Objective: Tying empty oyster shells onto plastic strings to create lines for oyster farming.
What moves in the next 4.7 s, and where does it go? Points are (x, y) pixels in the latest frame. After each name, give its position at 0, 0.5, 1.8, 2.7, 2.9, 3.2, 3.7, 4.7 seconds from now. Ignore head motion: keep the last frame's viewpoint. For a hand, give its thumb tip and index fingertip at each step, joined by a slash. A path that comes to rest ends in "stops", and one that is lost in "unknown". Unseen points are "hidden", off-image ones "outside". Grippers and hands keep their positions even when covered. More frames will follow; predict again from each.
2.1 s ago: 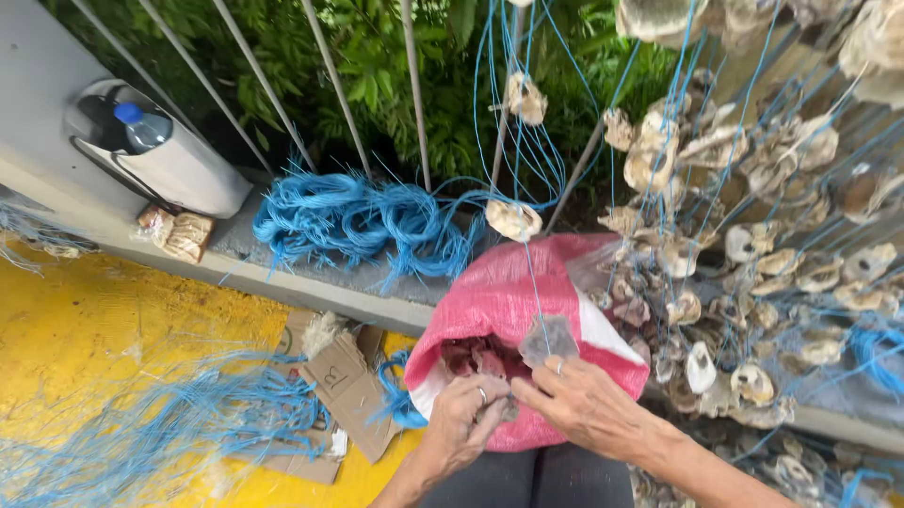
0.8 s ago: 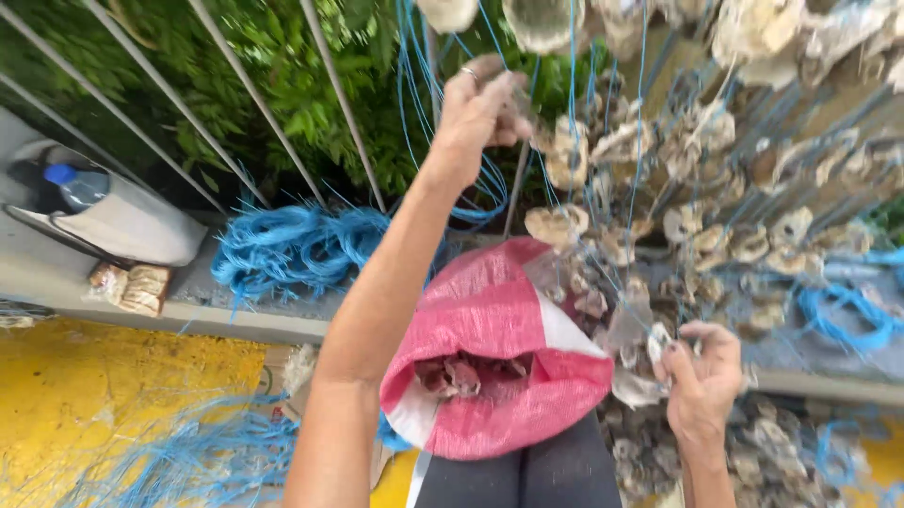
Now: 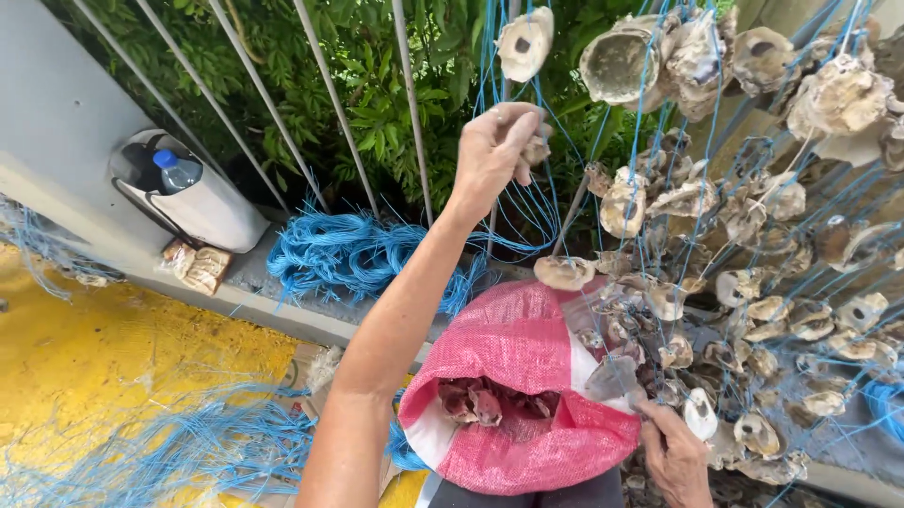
pink woven sack of shells: (516, 392) (516, 392) (516, 392) (527, 361) (529, 354) (522, 353) (537, 327) (535, 298)
blue line strung with oyster shells: (564, 271) (582, 284) (543, 238) stops
bunch of long blue strings: (501, 190) (501, 190) (323, 224) (413, 175) stops
left hand: (531, 119)/(542, 117) (491, 3)/outside (306, 229)/(305, 235) (445, 370)/(398, 340) (457, 398)/(412, 349) (438, 360)/(443, 360) (469, 292)/(474, 283) (463, 239)/(461, 237)
right hand: (648, 422)/(643, 402) (656, 433)/(663, 419) (642, 406)/(641, 374) (542, 357)/(536, 340) (547, 334)/(544, 318) (546, 340)/(539, 303) (579, 329)/(564, 292) (577, 321)/(570, 292)

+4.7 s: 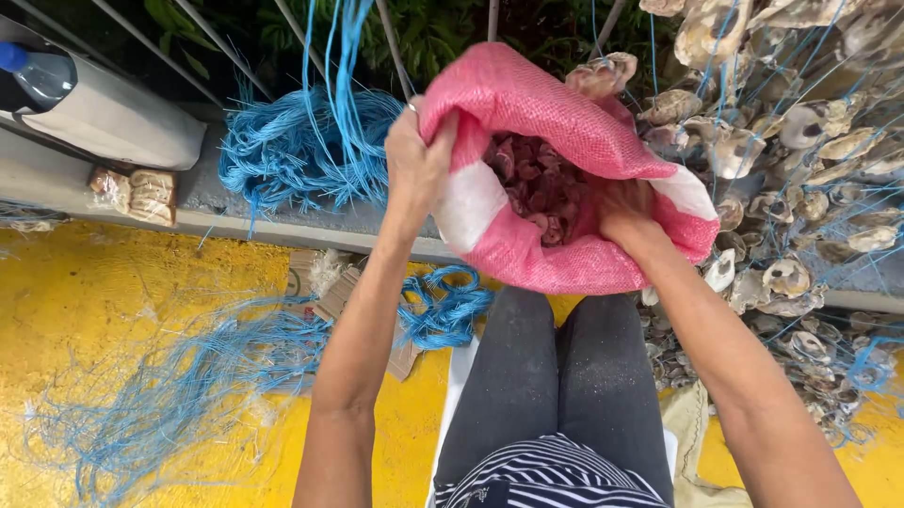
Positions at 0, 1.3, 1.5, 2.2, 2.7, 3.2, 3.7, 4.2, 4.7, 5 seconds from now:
pink woven sack of shells: (558, 183) (505, 191) (526, 202) (523, 207) (526, 204) (525, 209) (530, 220) (528, 222) (518, 210) (515, 222)
left hand: (451, 114)/(447, 110) (399, 220)/(394, 183) (443, 212)/(445, 168) (505, 108)/(503, 99) (479, 100)/(480, 97) (577, 222)/(581, 166) (528, 302)/(555, 261) (487, 285)/(508, 241) (458, 265)/(465, 260) (474, 278)/(476, 238)
right hand: (596, 190)/(588, 155) (562, 157)/(551, 133) (570, 154)/(566, 140) (548, 241)/(526, 214) (563, 211)/(554, 185) (608, 171)/(605, 159) (610, 165)/(636, 142) (585, 226)/(601, 180) (534, 295)/(527, 265) (538, 304)/(536, 280)

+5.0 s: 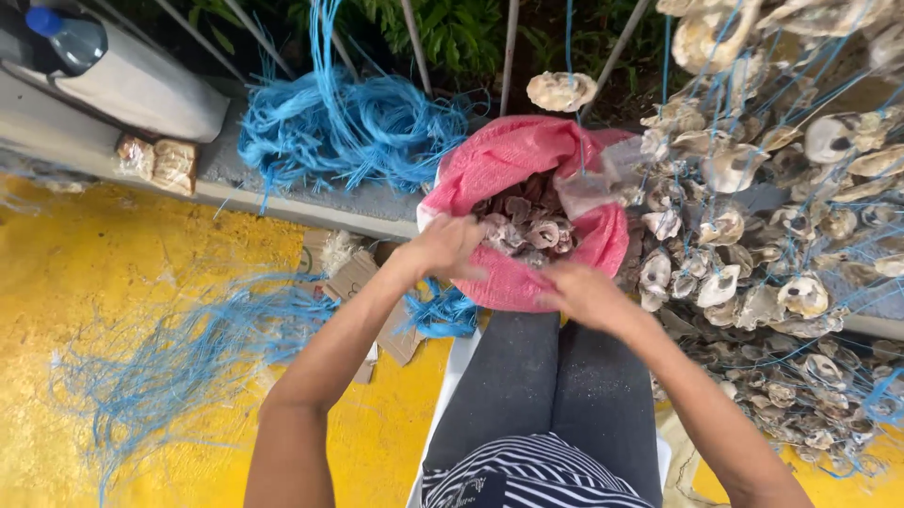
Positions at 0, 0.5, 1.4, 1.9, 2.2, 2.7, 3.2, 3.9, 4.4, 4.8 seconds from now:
pink woven sack of shells: (525, 214) (514, 209) (534, 200) (538, 195) (522, 190) (528, 205) (529, 200) (517, 199) stops
large flat white oyster shell: hidden hidden hidden hidden hidden hidden hidden (526, 130) (537, 162) (547, 187)
left hand: (481, 267)/(486, 228) (462, 184)/(459, 173) (483, 141)/(473, 143) (496, 150)/(488, 143) (482, 174)/(476, 154) (482, 176)/(473, 160) (504, 189)/(487, 156) (483, 182)/(467, 154) (480, 189)/(466, 150) (469, 194)/(455, 152)
right hand: (542, 297)/(542, 274) (495, 241)/(475, 223) (531, 189)/(502, 173) (562, 190)/(535, 175) (554, 137)/(537, 117) (531, 239)/(502, 206) (576, 170)/(556, 146) (564, 148)/(563, 144) (537, 211)/(529, 194) (509, 198)/(483, 181)

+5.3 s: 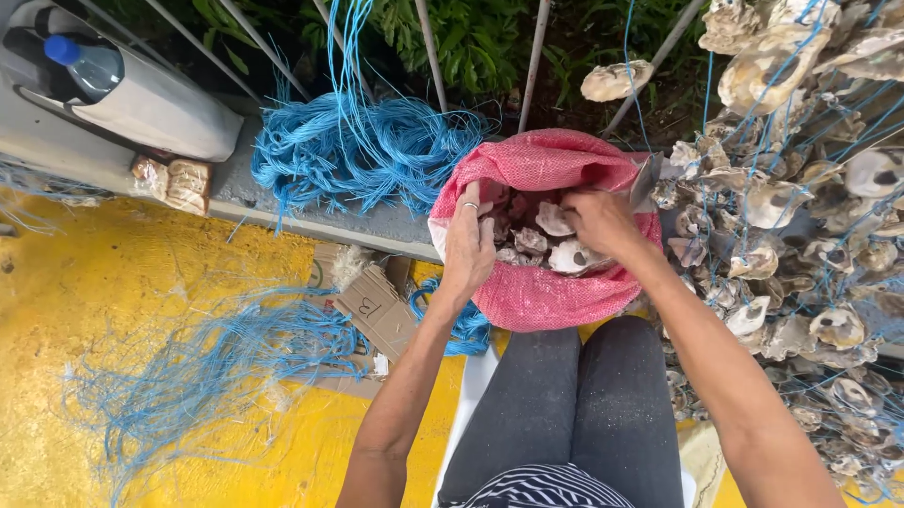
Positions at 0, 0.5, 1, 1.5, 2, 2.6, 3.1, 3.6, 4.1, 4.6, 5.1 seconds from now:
large flat white oyster shell: (573, 255) (573, 255) (573, 255) (573, 255) (573, 255) (573, 255) (573, 255) (573, 255) (573, 255) (573, 255) (536, 279)
small whitish oyster shell: hidden hidden (557, 220) (569, 215) (559, 243) (548, 247) hidden hidden hidden hidden hidden
rough beige oyster shell: hidden hidden hidden hidden hidden hidden (508, 270) (515, 269) (574, 234) (580, 225) (584, 225)
left hand: (489, 223)/(475, 183) (491, 223)/(473, 183) (498, 225)/(478, 182) (522, 302)/(523, 267) (550, 265)/(559, 225) (539, 251)/(542, 226) (512, 333)/(508, 311) (513, 335)/(514, 325) (511, 334)/(515, 330) stops
right hand: (564, 214)/(566, 209) (496, 232)/(494, 204) (572, 223)/(563, 208) (585, 221)/(578, 204) (570, 231)/(566, 222) (562, 253)/(559, 234) (560, 231)/(559, 207) (523, 292)/(506, 241) (577, 250)/(595, 214) (592, 238)/(577, 222) (536, 252)/(534, 245)

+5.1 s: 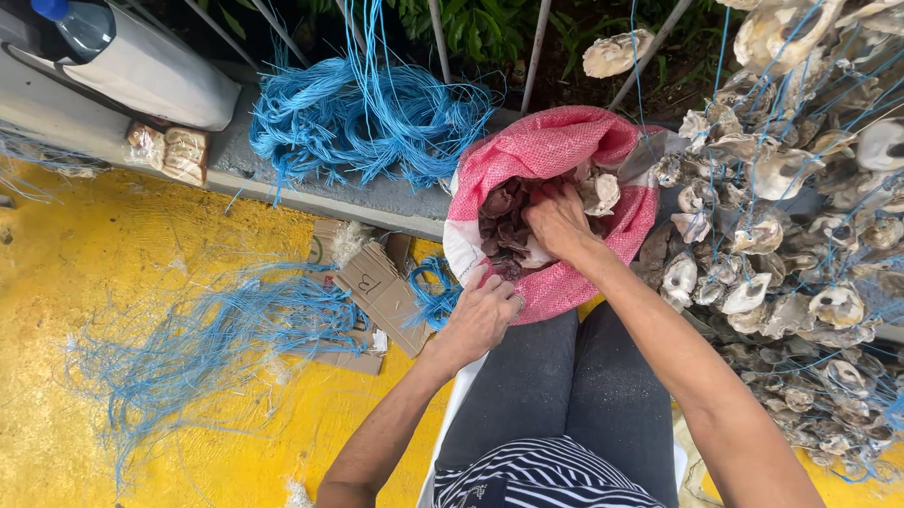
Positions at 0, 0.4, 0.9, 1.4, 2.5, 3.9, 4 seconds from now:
pink woven sack of shells: (551, 214) (553, 211) (539, 218) (529, 215) stops
large flat white oyster shell: (538, 253) (529, 255) (517, 227) stops
small round oyster shell: hidden hidden (547, 186) (525, 202) (509, 245) (503, 240) (503, 238)
left hand: (508, 314)/(511, 310) (505, 313)/(513, 309) (517, 303)/(517, 288) (535, 232)/(527, 186) (519, 244)/(521, 232) (515, 243)/(516, 232) (509, 239)/(513, 224)
right hand: (537, 227)/(536, 221) (527, 225)/(524, 220) (562, 187)/(558, 178) (540, 215)/(534, 191) outside outside outside

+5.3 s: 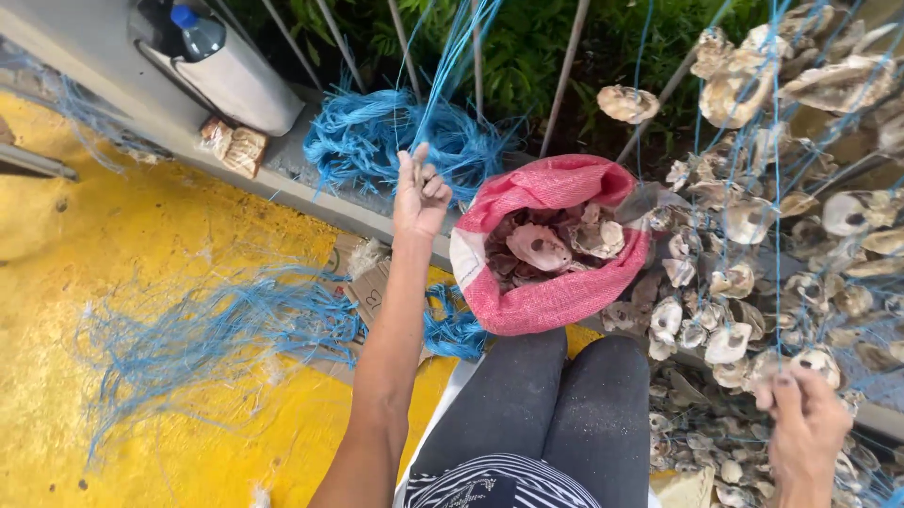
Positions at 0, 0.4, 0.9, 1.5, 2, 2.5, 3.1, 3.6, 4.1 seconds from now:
bunch of long blue strings: (441, 85) (469, 127) stops
single blue string: (777, 254) (726, 259) (681, 266) (512, 359) (505, 340) (518, 314) (453, 315) (435, 303) (413, 300)
large flat white oyster shell: (538, 247) (538, 247) (538, 247) (538, 247) (538, 247) (538, 247) (538, 247) (560, 230) (560, 240)
small round oyster shell: hidden (525, 249) (557, 278) (563, 285) (566, 292) (549, 258) (580, 275) stops
left hand: (400, 156)/(423, 151) (533, 252)/(529, 221) (566, 280)/(566, 255) (569, 286)/(566, 265) (570, 295)/(567, 276) (543, 255)/(547, 239) (537, 282)/(538, 279) (528, 240)/(537, 232) (542, 264)/(535, 253)
right hand: (781, 374)/(770, 382) (713, 421)/(710, 414) (695, 333)/(680, 324) (621, 312)/(611, 299) (609, 310)/(600, 299) (619, 298)/(607, 288) (570, 337)/(560, 323) (566, 342)/(556, 326) (551, 348)/(543, 333)

